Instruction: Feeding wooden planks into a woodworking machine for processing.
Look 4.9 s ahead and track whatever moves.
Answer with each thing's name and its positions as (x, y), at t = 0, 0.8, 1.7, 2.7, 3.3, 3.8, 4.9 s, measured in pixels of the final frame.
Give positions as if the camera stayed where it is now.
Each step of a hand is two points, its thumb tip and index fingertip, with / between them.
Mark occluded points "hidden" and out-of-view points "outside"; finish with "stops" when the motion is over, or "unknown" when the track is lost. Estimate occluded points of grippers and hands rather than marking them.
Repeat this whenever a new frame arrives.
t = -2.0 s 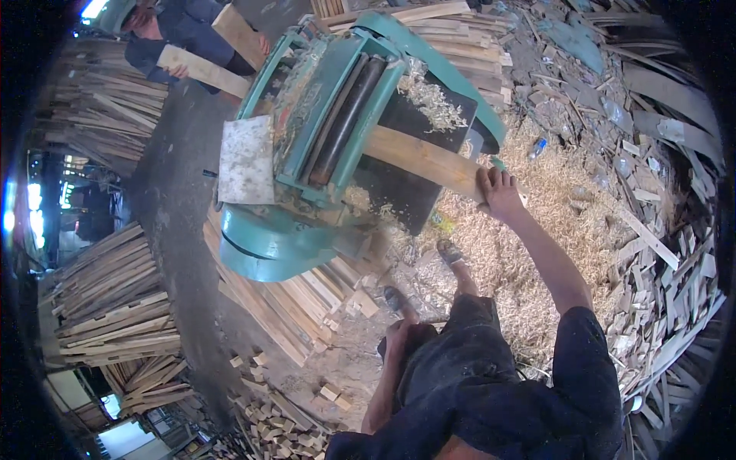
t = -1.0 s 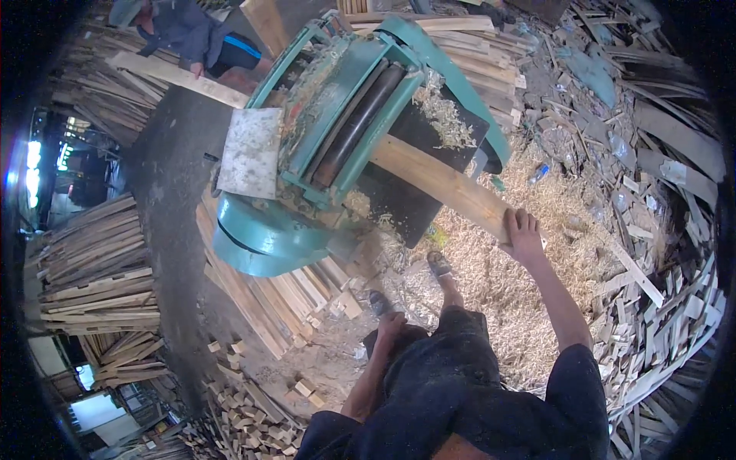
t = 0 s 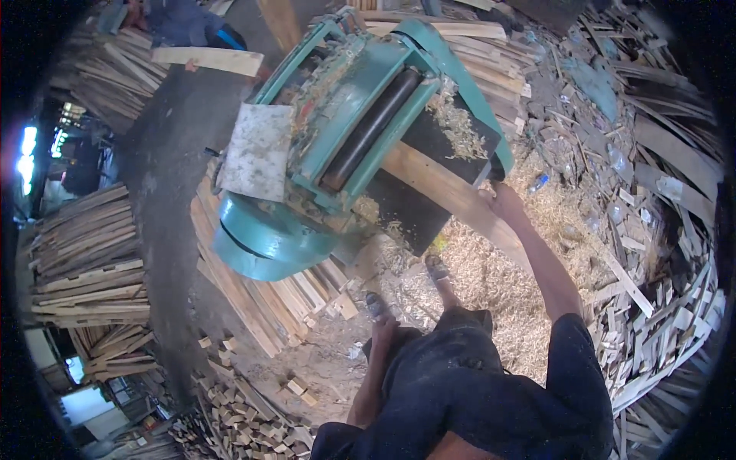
long light-brown wooden plank: (431, 181) (436, 186) (455, 199) (478, 214) (475, 212) (484, 221) (492, 224)
left hand: (394, 318)/(396, 324) (394, 326)/(398, 331) (396, 320)/(399, 326) (403, 321)/(402, 333) (395, 322)/(398, 325) (387, 316)/(390, 322) (388, 305)/(390, 311)
right hand: (483, 193)/(493, 181) (478, 203)/(487, 210) (499, 222)/(507, 224) (501, 217)/(506, 216) (485, 209)/(497, 218) (496, 218)/(509, 227) (523, 238)/(533, 245)

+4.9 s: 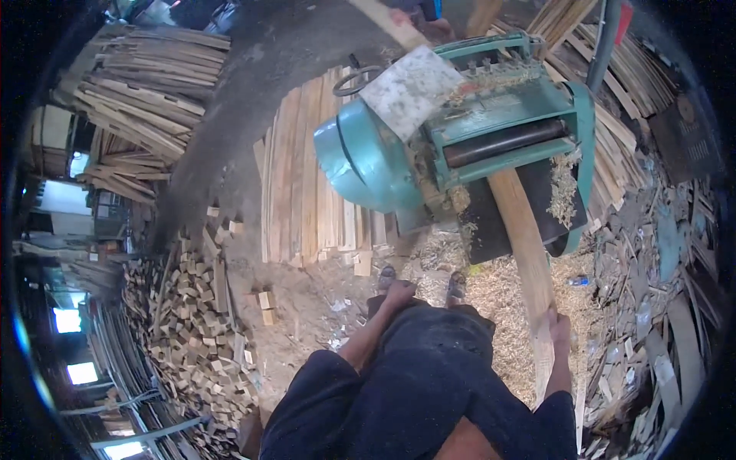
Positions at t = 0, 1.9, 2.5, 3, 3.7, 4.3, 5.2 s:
long light-brown wooden plank: (535, 282) (404, 262) (383, 234) (330, 161) (318, 167) (309, 169) (302, 176)
left hand: (414, 285)/(410, 292) (377, 284)/(383, 269) (317, 207)/(326, 202) (290, 249)/(298, 249) (288, 254)/(296, 246) (272, 240)/(278, 231) (309, 290)/(320, 291)
right hand: (549, 310)/(551, 321) (474, 323)/(486, 302) (429, 318)/(438, 331) (327, 208)/(333, 220) (300, 210)/(314, 218) (293, 217)/(303, 221) (397, 302)/(407, 307)

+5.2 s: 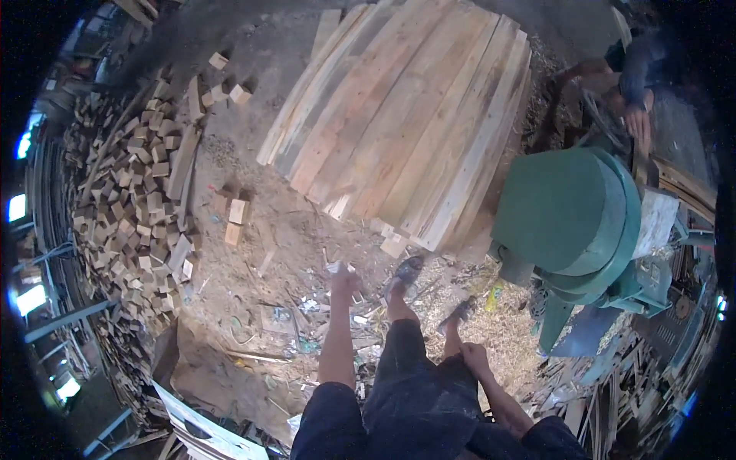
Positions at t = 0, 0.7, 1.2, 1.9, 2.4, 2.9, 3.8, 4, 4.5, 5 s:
long light-brown wooden plank: (412, 106) (392, 127) (397, 103) (396, 111) (410, 115) (423, 112) stops
left hand: (340, 263)/(348, 266) (340, 204)/(348, 200) (299, 199)/(299, 198) (308, 190)/(314, 192) (313, 201)/(315, 195) (378, 285)/(378, 285) (485, 312)/(478, 315) (481, 319)/(475, 320) (492, 321)/(486, 328) (487, 320)/(482, 322)
right hand: (461, 346)/(462, 350) (443, 370)/(443, 372) (445, 367)/(445, 372) (446, 370)/(443, 375) (442, 369)/(442, 373) (442, 358)/(442, 363) (505, 372)/(499, 375) (505, 369)/(496, 372) (513, 370)/(502, 373) (511, 363)/(502, 367)

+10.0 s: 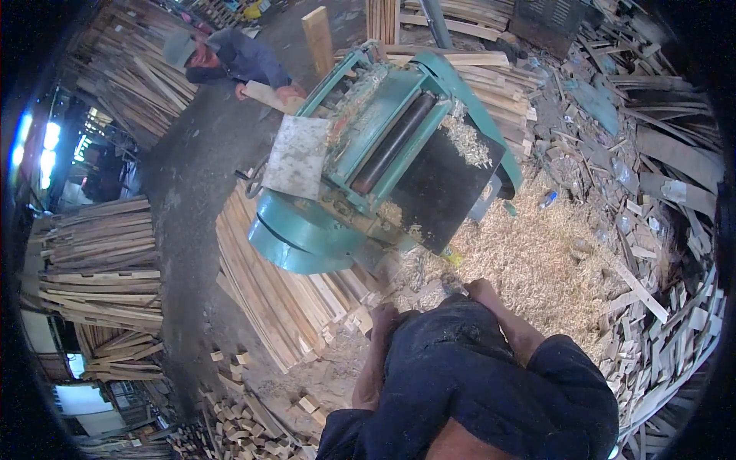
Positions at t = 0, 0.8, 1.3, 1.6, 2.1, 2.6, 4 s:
right hand: (463, 288)/(468, 289) (466, 289)/(468, 290) (466, 287)/(468, 291) (467, 294)/(469, 291) (458, 296)/(459, 296) (447, 292)/(453, 287) (464, 291)/(464, 294)

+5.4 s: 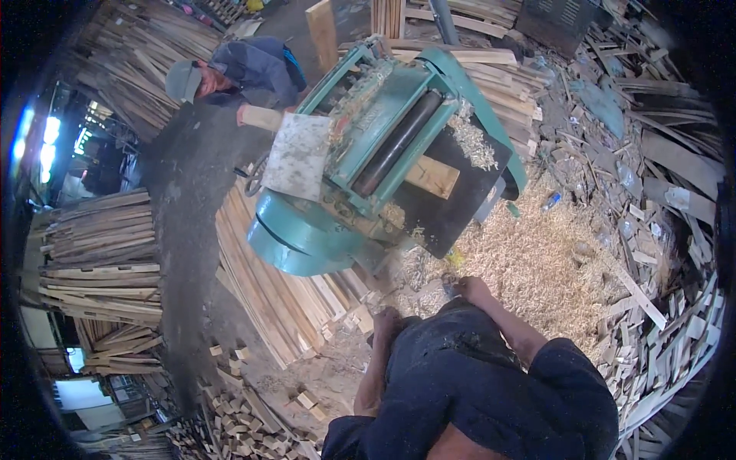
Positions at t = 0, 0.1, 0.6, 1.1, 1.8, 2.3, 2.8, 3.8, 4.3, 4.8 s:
pale wooden plank with rough marks: (423, 174) (423, 174) (423, 174) (424, 177) (423, 185) (428, 189) (438, 194) (446, 196) (442, 197) (447, 205)
left hand: (399, 311)/(398, 317) (398, 311)/(398, 316) (397, 312)/(399, 316) (405, 330)/(406, 338) (414, 348)/(408, 350) (412, 343)/(412, 348) (418, 347)/(418, 343) (421, 323)/(424, 328) (417, 314)/(419, 320) (405, 320)/(409, 325)
right hand: (456, 285)/(462, 286) (458, 289)/(464, 290) (458, 274)/(465, 264) (449, 213)/(461, 179) (461, 228)/(469, 194) (469, 240)/(479, 207) (479, 249)/(491, 217) (501, 269)/(513, 235) (509, 276)/(522, 243) (482, 223)/(494, 232)

